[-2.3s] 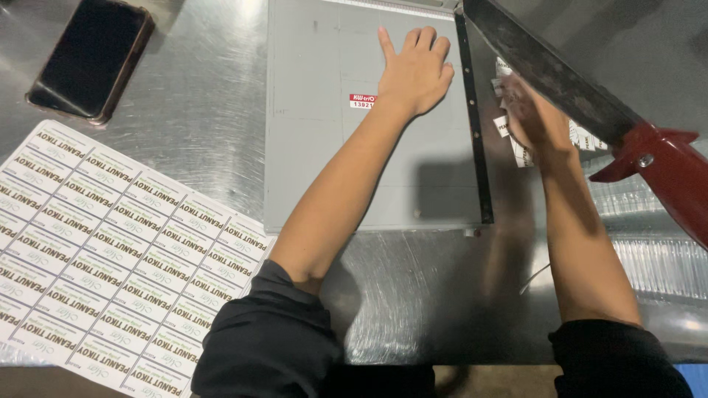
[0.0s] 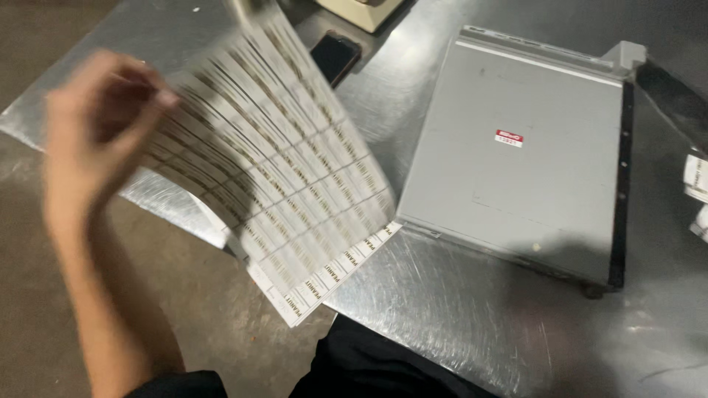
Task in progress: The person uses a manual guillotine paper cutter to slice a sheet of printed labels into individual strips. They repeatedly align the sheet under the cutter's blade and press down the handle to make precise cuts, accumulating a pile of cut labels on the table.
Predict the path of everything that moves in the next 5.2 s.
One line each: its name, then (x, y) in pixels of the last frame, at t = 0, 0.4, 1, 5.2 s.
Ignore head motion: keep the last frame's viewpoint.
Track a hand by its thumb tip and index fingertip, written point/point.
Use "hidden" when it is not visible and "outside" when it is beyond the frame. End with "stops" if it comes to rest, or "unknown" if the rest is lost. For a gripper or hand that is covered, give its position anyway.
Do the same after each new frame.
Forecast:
printed label sheet: (271, 155) (442, 105) (464, 127) hidden
paper cutter blade arm with red handle: (677, 105) (677, 105) outside (623, 227)
left hand: (165, 103)/(161, 92) (329, 80)/(348, 49) (539, 135)/(557, 104) unknown

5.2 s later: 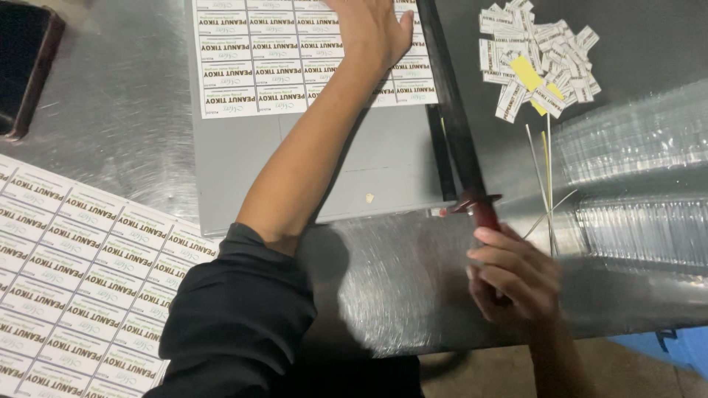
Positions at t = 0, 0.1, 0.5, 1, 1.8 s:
printed label sheet: hidden (310, 50) (327, 100) (327, 95) (347, 82)
paper cutter blade arm with red handle: (467, 166) (503, 154) (563, 69) (549, 75) (549, 75)
right hand: (474, 268)/(484, 270) (528, 260)/(537, 253) (693, 194)/(638, 145) (463, 145)/(472, 116) (484, 10)/(492, 3)

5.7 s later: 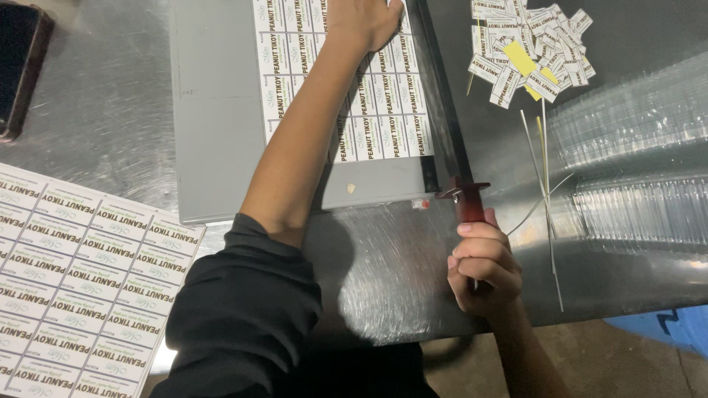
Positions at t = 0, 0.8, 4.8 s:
paper cutter blade arm with red handle: (456, 155) (480, 141) (491, 136)
right hand: (454, 257)/(463, 272) (496, 257)/(515, 244) (506, 245)/(534, 225)

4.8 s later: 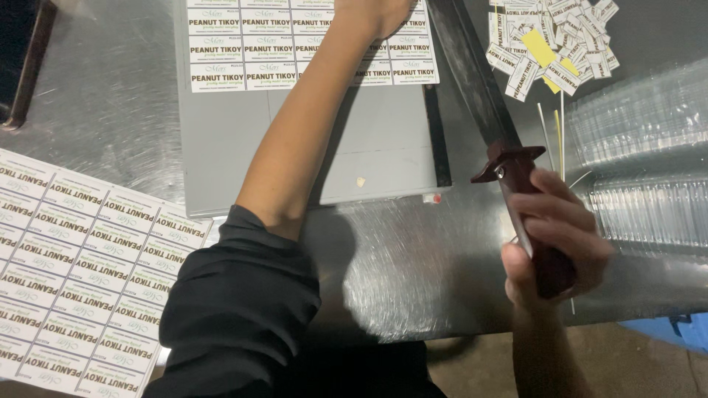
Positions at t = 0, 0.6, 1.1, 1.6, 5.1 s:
paper cutter blade arm with red handle: (500, 133) (488, 143) (469, 154) (538, 61) (463, 146)
right hand: (514, 245)/(543, 225) (488, 245)/(499, 246) (459, 250)/(468, 249) (606, 154)/(607, 94) (452, 239)/(471, 238)

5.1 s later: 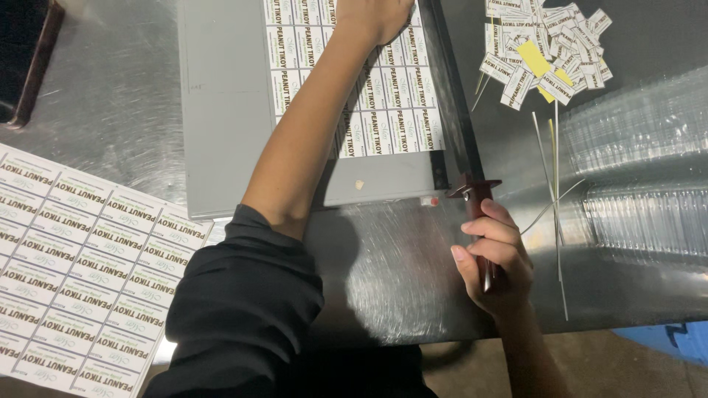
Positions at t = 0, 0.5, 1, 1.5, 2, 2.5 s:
printed label sheet: hidden hidden (343, 73) (308, 109) (284, 95) (314, 70)
paper cutter blade arm with red handle: (467, 155) (466, 156) (535, 94) (524, 94) stops
right hand: (456, 246)/(475, 246) (450, 258)/(472, 252) (558, 217)/(619, 151) (423, 116)/(441, 64) (420, 93)/(425, 52) (512, 125)/(540, 94)

